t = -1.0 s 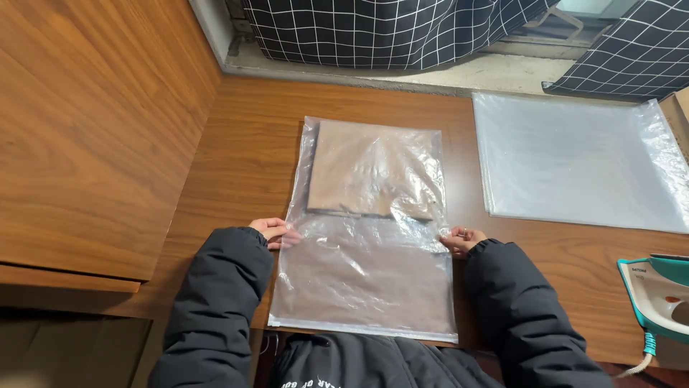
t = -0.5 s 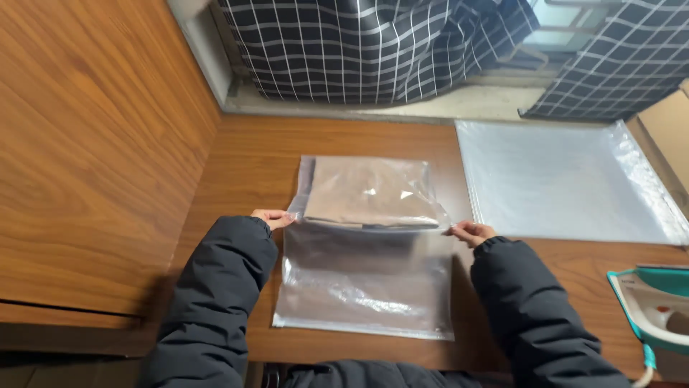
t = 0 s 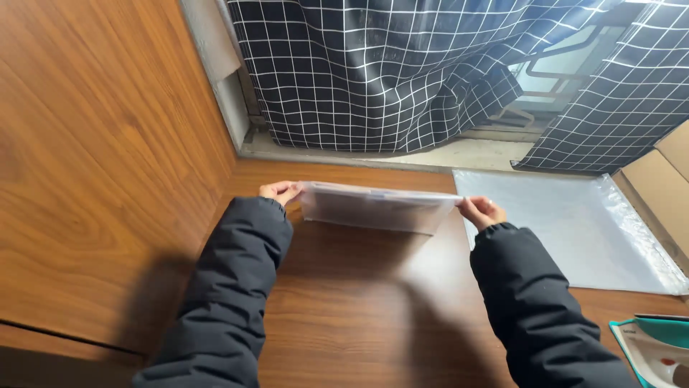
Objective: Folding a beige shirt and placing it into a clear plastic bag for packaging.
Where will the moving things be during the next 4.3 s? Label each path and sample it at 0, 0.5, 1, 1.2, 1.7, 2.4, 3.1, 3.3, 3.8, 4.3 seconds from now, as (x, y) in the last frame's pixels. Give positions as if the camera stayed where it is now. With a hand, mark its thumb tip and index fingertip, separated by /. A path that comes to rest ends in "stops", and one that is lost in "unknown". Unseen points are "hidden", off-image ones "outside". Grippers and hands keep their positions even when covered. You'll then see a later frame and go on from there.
clear plastic bag with folded beige shirt: (377, 208) (370, 259) (370, 260) (370, 266) (371, 267) (368, 264) (370, 267) (369, 269) (369, 274) (361, 262)
left hand: (302, 189)/(302, 189) (287, 290)/(288, 293) (299, 265)/(297, 266) (296, 272)/(292, 276) (292, 273)/(292, 274) (365, 250)/(366, 230) (369, 250)/(365, 230) (363, 250)/(353, 228) (311, 259)/(305, 241) (278, 291)/(273, 277)
right hand: (460, 203)/(463, 203) (457, 299)/(456, 306) (440, 280)/(444, 285) (440, 287)/(447, 293) (450, 287)/(456, 299) (376, 254)/(382, 229) (375, 257)/(381, 234) (382, 260)/(389, 236) (423, 278)/(430, 255) (421, 278)/(421, 256)

